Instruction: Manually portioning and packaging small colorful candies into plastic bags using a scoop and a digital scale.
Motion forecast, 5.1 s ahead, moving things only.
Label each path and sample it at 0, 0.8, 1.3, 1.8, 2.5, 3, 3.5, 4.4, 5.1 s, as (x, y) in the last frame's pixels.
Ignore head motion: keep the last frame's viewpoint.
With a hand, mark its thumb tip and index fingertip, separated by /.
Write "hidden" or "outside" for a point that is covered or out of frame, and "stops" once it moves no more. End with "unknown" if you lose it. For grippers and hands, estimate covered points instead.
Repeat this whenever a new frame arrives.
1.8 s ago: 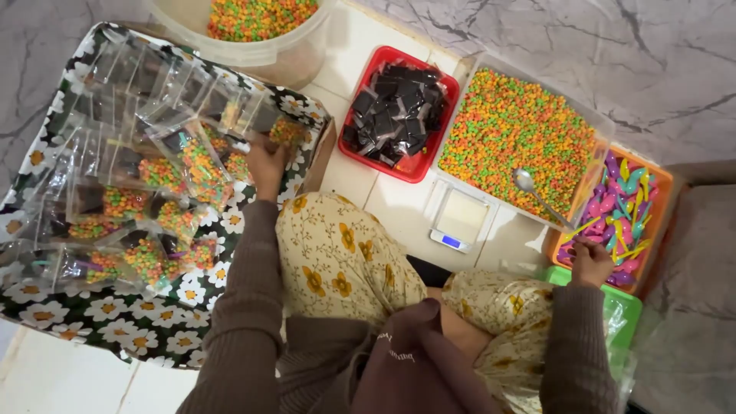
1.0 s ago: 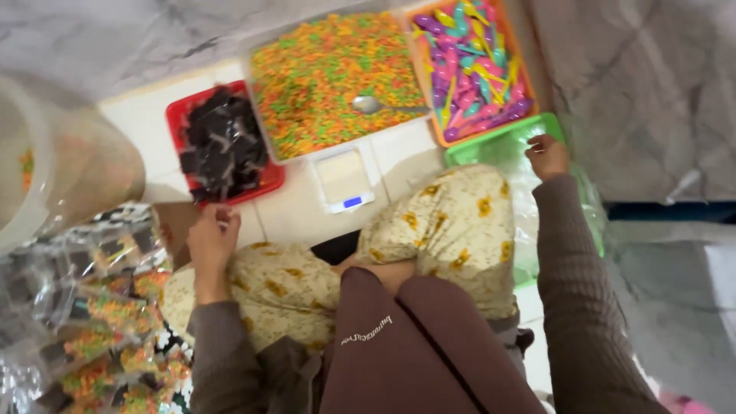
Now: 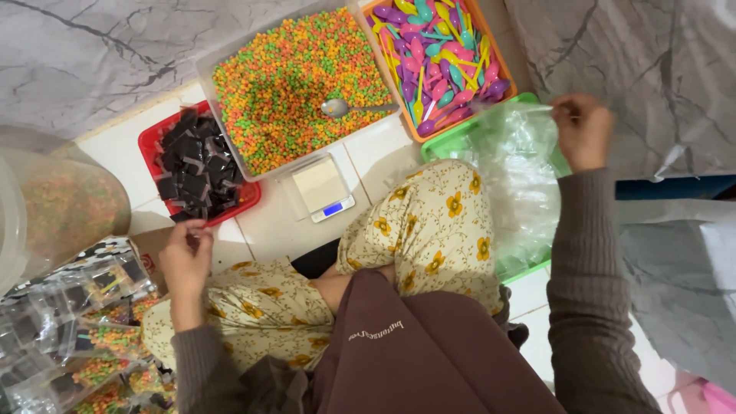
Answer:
metal spoon: (351, 108) (351, 108) (351, 108) (351, 108) (351, 108) (351, 108) (351, 108) (367, 111) (346, 101)
clear plastic zip bag: (515, 129) (435, 106) (359, 166) (315, 179) (310, 182) (317, 177) (307, 193) (269, 185) (268, 184)
yellow plastic spoon: hidden hidden hidden hidden (448, 74) (395, 97) (306, 192) (272, 187) (270, 188)
left hand: (206, 237)/(203, 224) (365, 216)/(318, 144) (385, 185)/(341, 118) (329, 198)/(306, 151) (328, 196)/(302, 155) (337, 194)/(310, 146) (316, 216)/(300, 176) (288, 195)/(260, 163) (287, 196)/(257, 163)
right hand: (560, 117)/(556, 106) (476, 118)/(480, 113) (371, 164)/(368, 149) (414, 112)/(410, 104) (450, 90)/(452, 59) (406, 80)/(423, 45) (320, 163)/(314, 168) (406, 104)/(409, 92) (354, 86)/(353, 93)

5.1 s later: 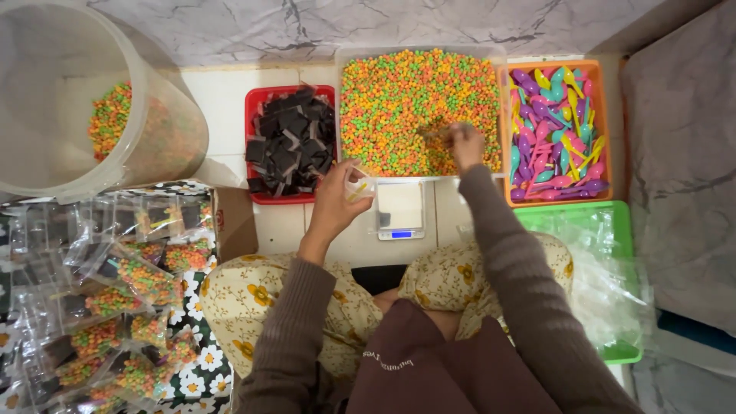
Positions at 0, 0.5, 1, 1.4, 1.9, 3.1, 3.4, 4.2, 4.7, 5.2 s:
metal spoon: (443, 135) (439, 123) (433, 115) (483, 136) (420, 148) (462, 143) (421, 146) (411, 117) (465, 148) (468, 156)
clear plastic zip bag: (360, 185) (369, 154) (401, 132) (378, 135) (362, 142) (370, 134) (366, 137) (394, 134) (378, 130) (395, 141)
yellow plastic spoon: (360, 189) (370, 159) (374, 147) (378, 138) (362, 146) hidden hidden hidden hidden (401, 140)
left hand: (371, 202)/(360, 161) (382, 172)/(367, 141) (411, 150)/(396, 110) (392, 153)/(374, 111) (376, 160)/(358, 121) (385, 152)/(367, 113) (380, 154)/(362, 117) (406, 151)/(392, 114) (399, 137)/(377, 100) (420, 155)/(396, 114)
right hand: (454, 125)/(448, 129) (473, 117)/(464, 118) (458, 102)/(449, 110) (500, 120)/(498, 124) (440, 143)/(433, 142) (485, 134)/(481, 139) (442, 139)/(436, 138) (425, 105)/(426, 111) (503, 139)/(495, 142) (493, 143)/(501, 129)

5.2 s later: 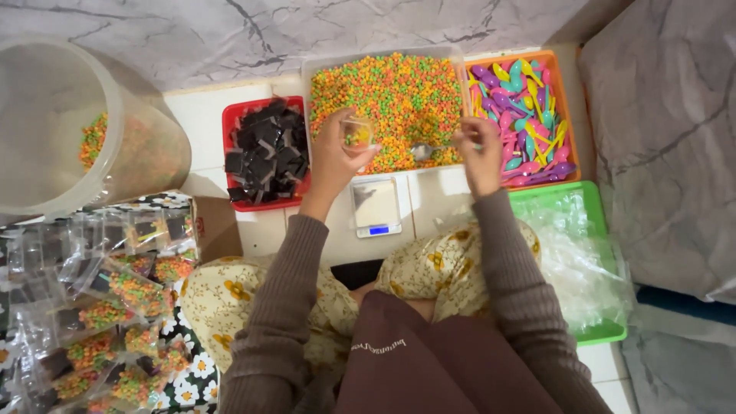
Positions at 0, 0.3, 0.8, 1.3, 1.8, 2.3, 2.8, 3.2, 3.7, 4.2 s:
clear plastic zip bag: (358, 137) (379, 164) (373, 202) (376, 201) (376, 201) (386, 201) (245, 179) (218, 173) (235, 166) (260, 176)
yellow plastic spoon: (361, 136) hidden hidden hidden hidden hidden (243, 175) (217, 168) (234, 168) hidden
dark chocolate sachet: hidden hidden hidden hidden hidden hidden hidden (291, 147) (263, 122) (265, 170)
left hand: (382, 149)/(353, 111) (399, 181)/(375, 130) (278, 215)/(261, 189) (279, 199)/(266, 182) (280, 199)/(267, 182) (287, 202)/(274, 184) (269, 184)/(222, 158) (241, 171)/(190, 159) (258, 179)/(205, 154) (278, 194)/(236, 152)
right hand: (457, 133)/(464, 119) (383, 174)/(378, 172) (403, 202)/(401, 200) (434, 189)/(433, 180) (434, 191)/(432, 183) (416, 193)/(417, 190) (252, 175)/(241, 166) (287, 159)/(291, 150) (273, 120)/(274, 116) (273, 169)/(273, 161)

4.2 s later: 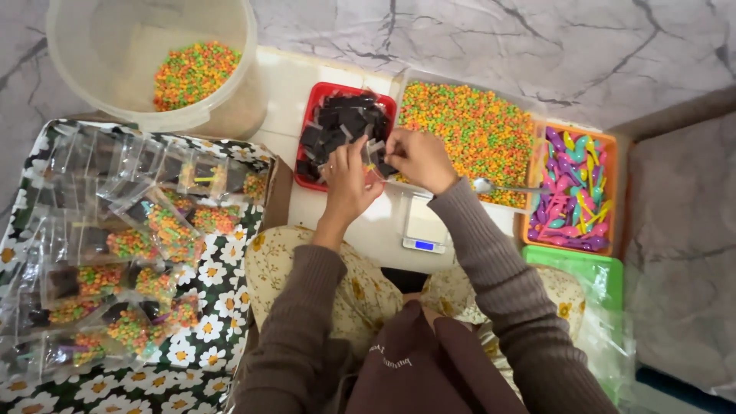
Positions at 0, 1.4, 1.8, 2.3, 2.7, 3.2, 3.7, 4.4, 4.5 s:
clear plastic zip bag: (373, 164) (384, 182) (381, 185) (382, 187) (376, 186) (377, 187) (388, 179) (377, 166) (342, 150)
dark chocolate sachet: (382, 161) (389, 175) (388, 180) (390, 180) (382, 179) (380, 180) (389, 175) (376, 161) (339, 143)
left hand: (381, 187)/(366, 137) (395, 175)/(390, 156) (400, 171)/(398, 161) (396, 171)/(394, 165) (387, 168)/(385, 168) (381, 163)/(382, 167) (397, 195)/(391, 174) (388, 180)/(375, 160) (351, 159)/(334, 145)
right hand: (390, 163)/(392, 156) (398, 173)/(397, 161) (399, 176)/(402, 164) (400, 174)/(400, 170) (390, 170)/(389, 168) (387, 169)/(387, 170) (395, 166)/(397, 159) (417, 164)/(428, 137) (459, 166)/(468, 146)

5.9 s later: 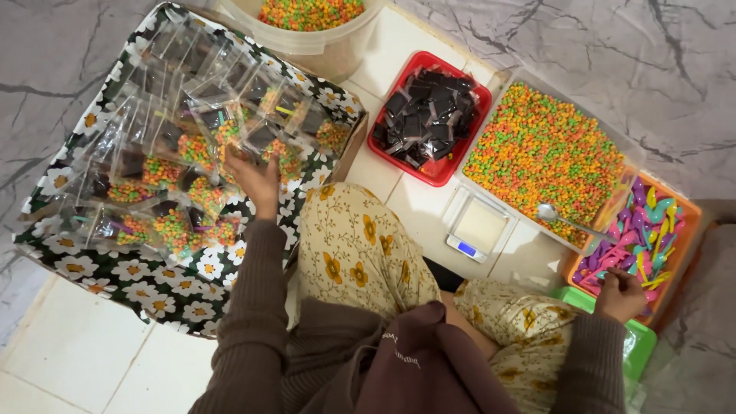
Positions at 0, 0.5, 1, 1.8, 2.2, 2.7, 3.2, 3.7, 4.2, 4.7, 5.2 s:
clear plastic zip bag: hidden hidden hidden (571, 318) (667, 333) (630, 313) (577, 291) (538, 270) (543, 265) (556, 295) (517, 269)
pink plastic spoon: hidden hidden hidden hidden hidden hidden hidden (555, 268) (583, 279) (581, 301) (515, 267)
left hand: (278, 152)/(229, 145) (306, 137)/(300, 116) (394, 217)/(397, 200) (394, 207)/(395, 193) (531, 273)/(556, 244) (585, 329)/(648, 275) (552, 304)/(593, 263) (528, 291)/(565, 250) (536, 291)/(565, 245) (529, 313)/(556, 267) (512, 296)/(539, 257)
right hand: (612, 277)/(610, 271) (618, 277)/(619, 275) (601, 324)/(602, 317) (567, 321)/(577, 313) (686, 358)/(706, 345) (657, 328)/(681, 314) (581, 296)/(614, 269) (544, 269)/(543, 264) (590, 292)/(596, 281) (586, 302)/(607, 275) (577, 274)/(564, 272)

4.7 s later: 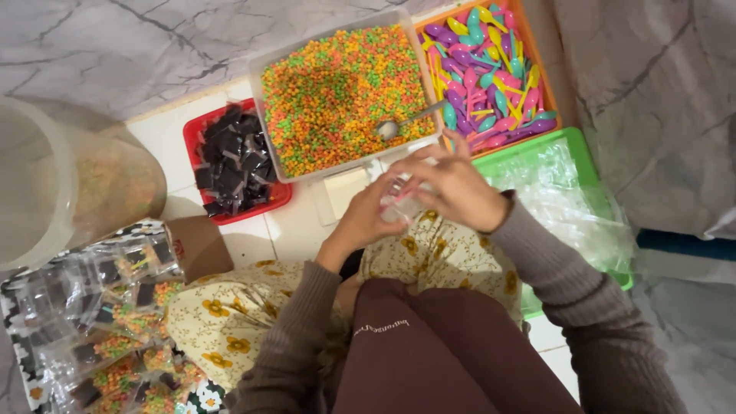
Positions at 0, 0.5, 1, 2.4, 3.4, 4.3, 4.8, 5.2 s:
metal spoon: (405, 121) (405, 121) (416, 123) (354, 94) (369, 124) (389, 91) (371, 135) (364, 120)
clear plastic zip bag: (399, 202) (360, 210) (304, 191) (330, 123) (299, 133) (314, 119) (300, 128) (296, 129)
pink plastic spoon: (401, 198) (356, 210) (301, 189) hidden hidden hidden hidden hidden
left hand: (408, 229)/(399, 173) (375, 233)/(368, 184) (322, 201)/(295, 164) (343, 136)/(315, 96) (310, 138)/(279, 105) (329, 130)/(299, 97) (311, 137)/(283, 104) (310, 138)/(277, 106)
right hand: (416, 190)/(392, 163) (382, 180)/(375, 186) (448, 110)/(448, 103) (374, 70)/(367, 75) (391, 112)/(382, 111) (408, 71)/(403, 75) (384, 121)/(374, 124) (390, 103)/(380, 105)

